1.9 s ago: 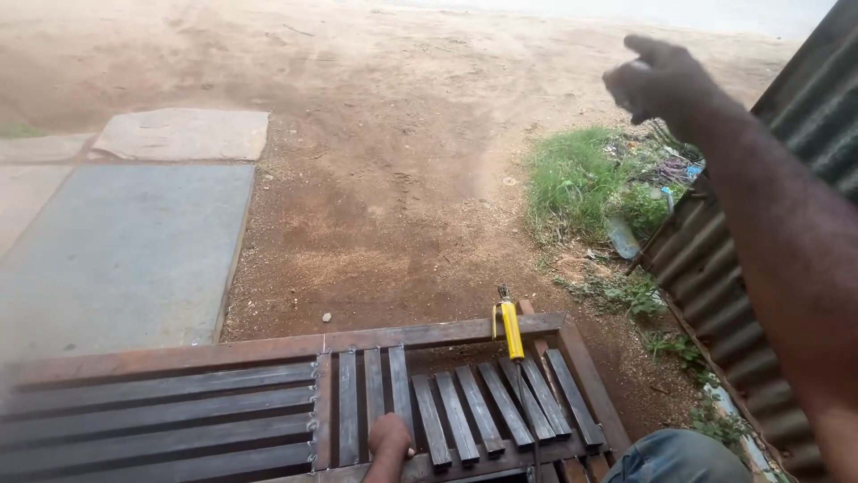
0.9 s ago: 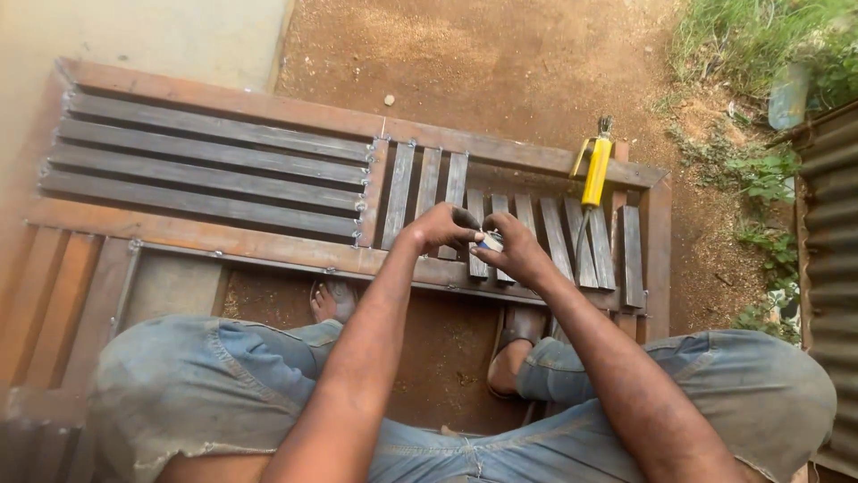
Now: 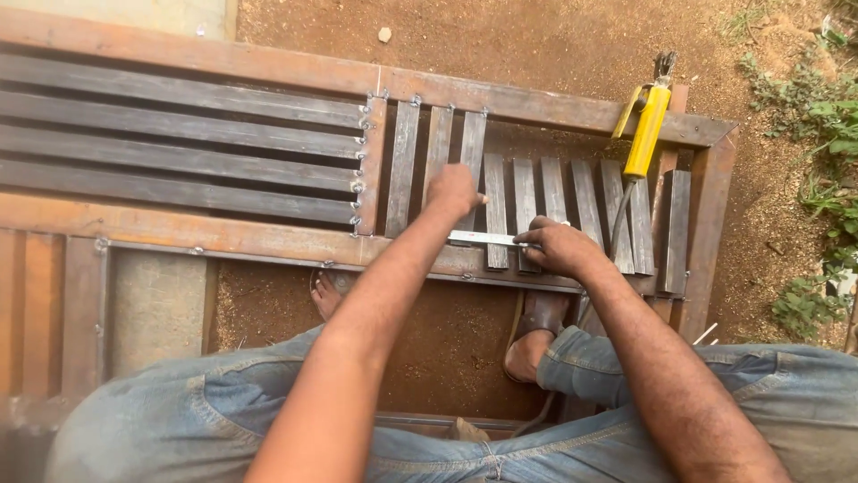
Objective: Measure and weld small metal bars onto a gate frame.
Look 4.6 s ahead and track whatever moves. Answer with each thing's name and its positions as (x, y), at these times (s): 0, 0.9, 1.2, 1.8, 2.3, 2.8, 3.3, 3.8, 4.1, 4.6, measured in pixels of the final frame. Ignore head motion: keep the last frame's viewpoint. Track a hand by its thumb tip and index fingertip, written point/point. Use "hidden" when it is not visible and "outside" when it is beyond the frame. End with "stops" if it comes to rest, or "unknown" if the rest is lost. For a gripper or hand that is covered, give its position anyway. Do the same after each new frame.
tape measure: (539, 244) (535, 239) (534, 238) (529, 237) (501, 258) (466, 328) stops
yellow welding electrode holder: (648, 126) (648, 126) (648, 126) (648, 126) (648, 126) (648, 126) (650, 92) (651, 143) (571, 262) (498, 292)
left hand: (488, 203)/(462, 192) (483, 198)/(450, 171) (484, 200)/(451, 173) (484, 198)/(452, 171) (481, 204)/(453, 177) (479, 200)/(451, 173) (471, 196)/(447, 171) (470, 213)/(446, 188) (469, 197)/(449, 178) (474, 192)/(447, 171)
right hand: (527, 252)/(519, 242) (521, 249)/(516, 240) (523, 247)/(515, 240) (522, 246)/(515, 239) (497, 275)/(482, 253) (475, 312)/(449, 303) (606, 105)/(673, 99) (626, 163)/(685, 120) (558, 304)/(584, 250) (487, 315)/(514, 271)

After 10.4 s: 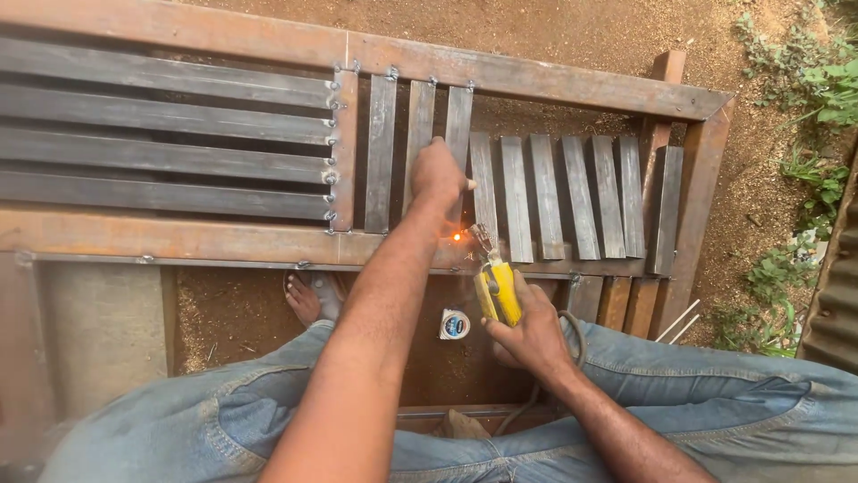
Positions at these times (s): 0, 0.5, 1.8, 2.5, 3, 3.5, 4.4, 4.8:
yellow welding electrode holder: (499, 291) (498, 293) (504, 286) (496, 288) (496, 289) (503, 296) (530, 264) (530, 262)
right hand: (489, 320)/(518, 268) (488, 322)/(516, 269) (490, 312)/(509, 273) (487, 319)/(516, 267) (487, 320)/(515, 266) (487, 317)/(500, 275) (512, 290)/(545, 247) (514, 285)/(552, 243)

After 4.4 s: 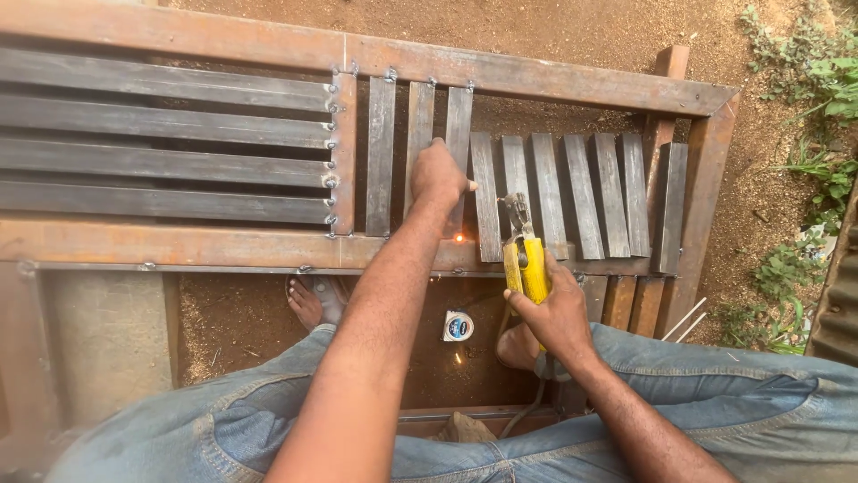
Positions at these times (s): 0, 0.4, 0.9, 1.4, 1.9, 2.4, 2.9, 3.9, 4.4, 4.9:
tape measure: (459, 327) (459, 327) (459, 327) (459, 327) (444, 332) (439, 331) (430, 281) (480, 325) (533, 285) (598, 236)
yellow welding electrode holder: (528, 268) (527, 267) (556, 259) (775, 335) outside (853, 261) (673, 370) (720, 409) hidden hidden
left hand: (476, 186)/(441, 157) (474, 185)/(441, 153) (436, 154)/(414, 152) (236, 88)/(230, 104) (450, 333)/(452, 322) (433, 358)/(445, 318) (444, 316)/(450, 291) (483, 330)/(451, 330) (522, 338)/(479, 328) unknown
right hand: (510, 295)/(543, 251) (512, 290)/(551, 246) (533, 275)/(579, 231) (697, 312)/(751, 257) (796, 342)/(840, 273) (770, 274)/(807, 245) (672, 358)/(665, 355) (800, 360)/(837, 358) unknown

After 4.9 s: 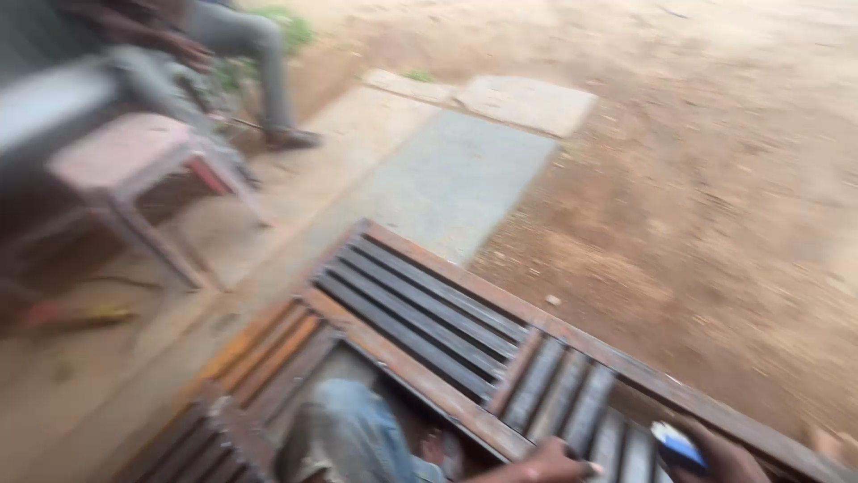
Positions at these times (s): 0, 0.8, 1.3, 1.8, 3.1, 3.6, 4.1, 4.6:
tape measure: (677, 445) outside outside (697, 372) (772, 414) (755, 407) (717, 396) (704, 393)
short grey metal bar: (606, 449) (606, 449) (606, 449) (606, 449) (601, 388) stops
short grey metal bar: (638, 457) (625, 438) (655, 452) (653, 436) stops
short grey metal bar: (654, 436) (654, 436) (676, 466) (668, 470) stops
short grey metal bar: (691, 454) (691, 454) (696, 480) outside stops
right hand: (665, 431)/(658, 393) outside (846, 372)/outside (694, 393)/(696, 362) (767, 430)/(740, 407) (756, 420)/(734, 402) (715, 405)/(692, 388) (699, 406)/(677, 388)

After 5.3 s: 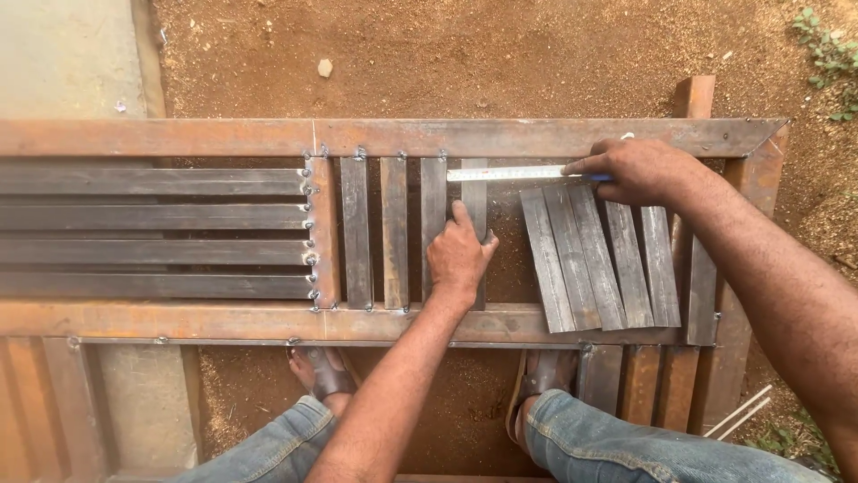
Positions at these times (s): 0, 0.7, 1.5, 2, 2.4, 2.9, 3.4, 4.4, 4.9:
tape measure: (602, 173) (599, 170) (598, 171) (630, 137) (620, 135) (639, 150) stops
yellow welding electrode holder: hidden hidden hidden (793, 472) (793, 472) (727, 463) (697, 459) (759, 338) (532, 238)
left hand: (496, 238)/(454, 205) (494, 238)/(453, 204) (492, 236)/(454, 205) (492, 239)/(453, 207) (491, 236)/(450, 201) (486, 239)/(449, 209) (475, 212)/(439, 183) (502, 241)/(460, 204) (499, 244)/(459, 208)
right hand: (600, 190)/(570, 172) (600, 186)/(569, 171) (598, 190)/(569, 172) (611, 167)/(604, 122) (601, 166)/(590, 124) (758, 275)/(799, 249) (704, 469)/(698, 472) (799, 332)/(740, 306) (516, 264)/(546, 203)

